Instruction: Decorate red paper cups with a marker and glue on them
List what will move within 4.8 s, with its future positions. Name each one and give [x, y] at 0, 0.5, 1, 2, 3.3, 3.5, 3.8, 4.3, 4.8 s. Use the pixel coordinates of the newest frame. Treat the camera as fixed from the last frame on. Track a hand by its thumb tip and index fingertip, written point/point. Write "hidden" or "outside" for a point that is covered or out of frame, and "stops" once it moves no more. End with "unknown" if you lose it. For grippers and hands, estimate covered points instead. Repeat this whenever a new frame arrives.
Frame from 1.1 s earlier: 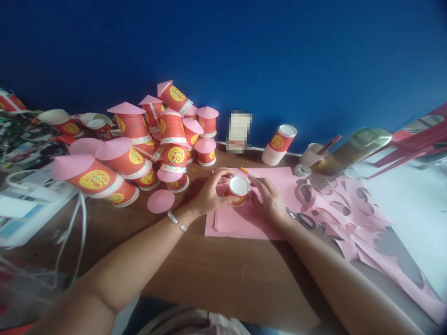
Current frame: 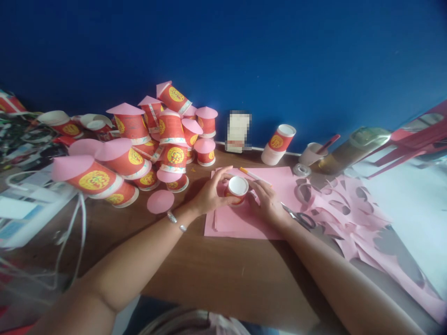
thin white tape strip: hidden hidden hidden hidden [250, 197] [249, 196] [249, 189] stops
left hand: [239, 202]/[234, 167] [238, 209]/[241, 172] [237, 211]/[244, 175] [236, 211]/[242, 178] [238, 206]/[238, 172] [239, 204]/[234, 170] [240, 203]/[232, 168] [240, 208]/[230, 164] [238, 206]/[229, 164]
right hand: [250, 193]/[243, 180] [255, 191]/[243, 179] [253, 192]/[238, 179] [251, 195]/[240, 186] [260, 193]/[246, 179] [256, 193]/[244, 179] [250, 192]/[243, 190] [248, 191]/[249, 184] [248, 191]/[247, 184]

